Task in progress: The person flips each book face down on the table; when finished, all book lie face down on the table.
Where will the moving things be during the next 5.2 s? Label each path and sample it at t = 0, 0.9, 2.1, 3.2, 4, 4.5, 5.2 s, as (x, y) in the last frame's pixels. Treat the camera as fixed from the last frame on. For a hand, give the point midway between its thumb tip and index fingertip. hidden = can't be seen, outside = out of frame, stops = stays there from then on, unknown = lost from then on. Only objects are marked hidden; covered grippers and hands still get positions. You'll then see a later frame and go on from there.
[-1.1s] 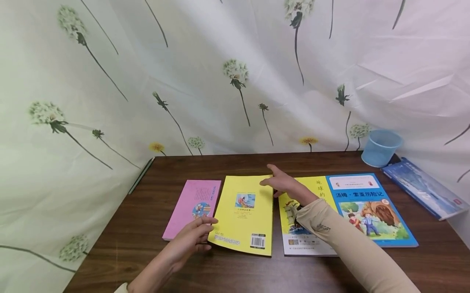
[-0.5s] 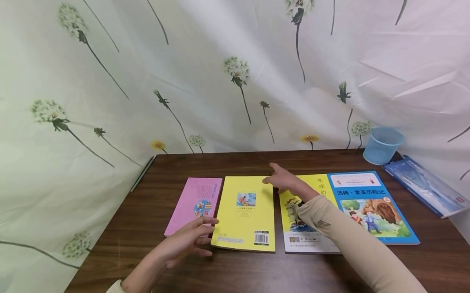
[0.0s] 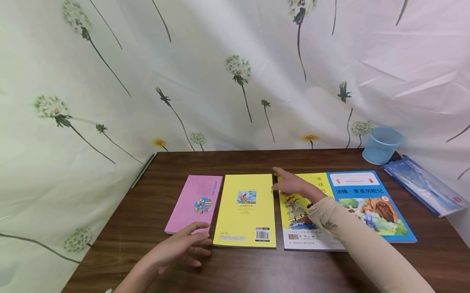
left hand: (199, 229) (204, 237) (199, 233) (208, 221) (257, 214) (272, 222) (274, 228)
right hand: (262, 176) (259, 179) (257, 181) (279, 184) (317, 196) (314, 180) (311, 179)

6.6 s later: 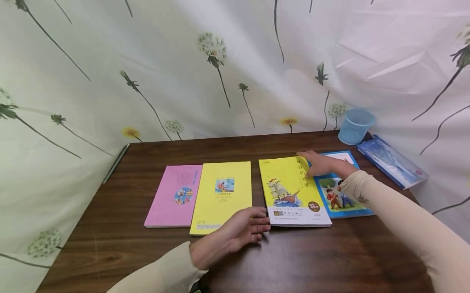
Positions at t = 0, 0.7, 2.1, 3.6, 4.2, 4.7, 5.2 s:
yellow and white book with sailing ship cover: (292, 190) (292, 189) (287, 189) (298, 185) (305, 171) (304, 164) (300, 173)
left hand: (256, 212) (263, 207) (258, 205) (269, 196) (270, 196) (275, 195) (264, 201)
right hand: (291, 164) (290, 164) (263, 160) (263, 140) (296, 123) (306, 112) (306, 126)

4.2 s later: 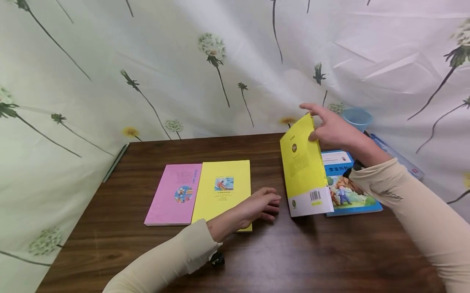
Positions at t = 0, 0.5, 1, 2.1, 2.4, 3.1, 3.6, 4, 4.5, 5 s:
yellow and white book with sailing ship cover: (303, 168) (302, 162) (299, 171) (283, 190) (282, 191) (283, 191) (283, 192) (283, 192) (280, 191) (279, 192)
left hand: (269, 194) (274, 192) (263, 199) (249, 206) (249, 206) (248, 209) (256, 228) (261, 228) (258, 225) (257, 225)
right hand: (294, 122) (304, 111) (304, 125) (285, 157) (285, 158) (286, 161) (286, 162) (287, 160) (285, 159) (284, 160)

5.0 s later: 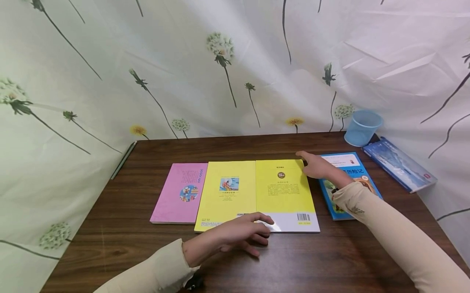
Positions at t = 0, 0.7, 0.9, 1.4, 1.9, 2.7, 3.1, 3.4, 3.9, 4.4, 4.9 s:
left hand: (262, 226) (261, 227) (261, 227) (268, 221) (290, 209) (316, 206) (324, 209) (322, 208) stops
right hand: (290, 161) (290, 161) (290, 162) (289, 162) (288, 164) (336, 156) (337, 156) (336, 157) (338, 160) stops

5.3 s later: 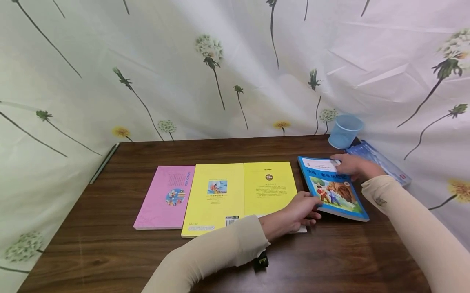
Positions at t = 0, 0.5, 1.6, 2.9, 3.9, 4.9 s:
blue illustrated book: (331, 187) (330, 186) (331, 193) (338, 189) (342, 180) (341, 188)
right hand: (325, 164) (318, 159) (290, 155) (303, 146) (327, 138) (340, 151)

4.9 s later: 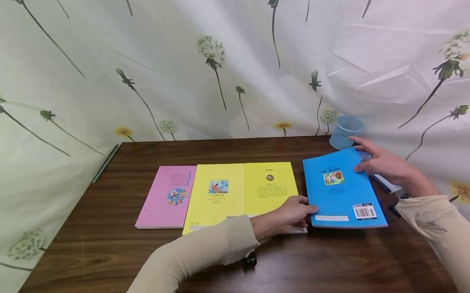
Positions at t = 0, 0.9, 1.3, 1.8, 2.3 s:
blue illustrated book: (342, 188) (330, 197) stops
left hand: (307, 206) (302, 204) (304, 204) (303, 219) (310, 227)
right hand: (341, 152) (328, 166) (326, 168) (332, 174) (330, 177)

